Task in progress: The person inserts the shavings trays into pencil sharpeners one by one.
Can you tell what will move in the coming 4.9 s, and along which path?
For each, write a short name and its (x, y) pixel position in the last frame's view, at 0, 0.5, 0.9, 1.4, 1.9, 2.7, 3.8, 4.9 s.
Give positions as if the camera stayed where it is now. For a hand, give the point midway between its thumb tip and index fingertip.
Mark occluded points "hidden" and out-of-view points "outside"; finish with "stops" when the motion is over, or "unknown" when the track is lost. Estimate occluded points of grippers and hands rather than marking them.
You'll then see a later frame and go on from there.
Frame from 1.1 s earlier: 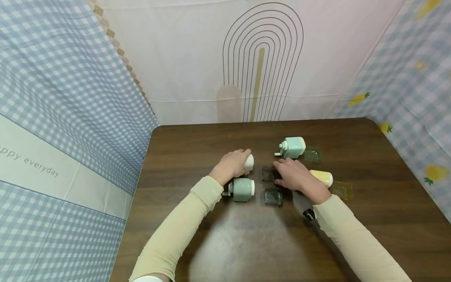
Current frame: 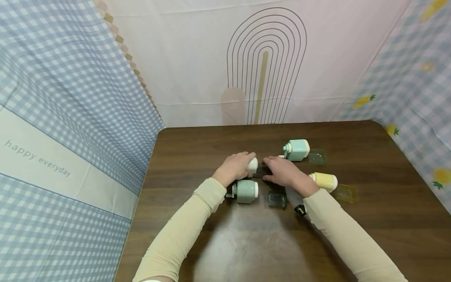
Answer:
dark transparent shavings tray: (277, 200) (277, 200) (277, 200) (277, 200) (277, 200) (277, 200) (277, 200) (266, 196)
left hand: (255, 165) (255, 165) (255, 166) (255, 166) (252, 169) (255, 163) (262, 190) (255, 192)
right hand: (264, 171) (266, 171) (261, 171) (259, 171) (252, 174) (257, 168) (283, 197) (270, 198)

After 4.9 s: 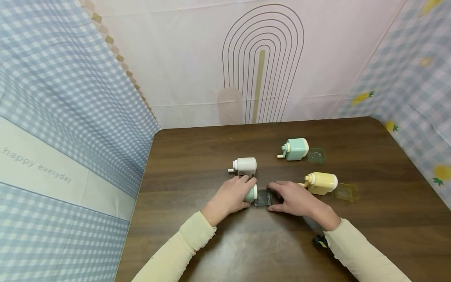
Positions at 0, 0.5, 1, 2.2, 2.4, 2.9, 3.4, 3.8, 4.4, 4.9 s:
right hand: (269, 199) (264, 197) (262, 198) (255, 199) (253, 198) (252, 197) (253, 198) (252, 196) (256, 202) (275, 199)

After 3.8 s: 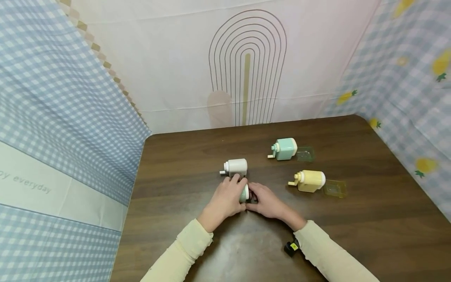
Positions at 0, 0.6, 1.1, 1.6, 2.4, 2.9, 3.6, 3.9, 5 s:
left hand: (247, 195) (247, 194) (249, 192) (266, 154) (282, 141) (294, 146) (292, 148) stops
right hand: (244, 197) (247, 202) (266, 198) (279, 169) (289, 149) (302, 144) (306, 156) (300, 155) (297, 157)

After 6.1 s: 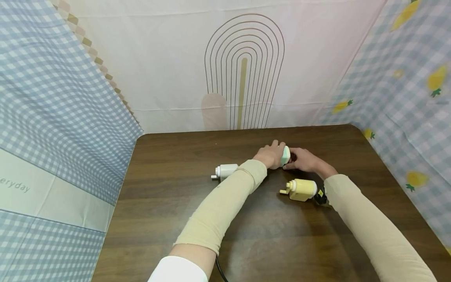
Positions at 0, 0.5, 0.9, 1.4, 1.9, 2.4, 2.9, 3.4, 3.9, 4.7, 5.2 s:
yellow transparent shavings tray: (325, 196) (325, 196) (325, 196) (325, 196) (325, 196) (325, 196) (325, 192) (321, 190) (316, 190) stops
left hand: (285, 153) (284, 149) (284, 146) (273, 146) (280, 158) (300, 175) (304, 183) stops
right hand: (284, 162) (292, 154) (299, 139) (293, 141) (296, 154) (315, 174) (328, 194) (322, 192) (318, 188) (313, 188) (313, 190)

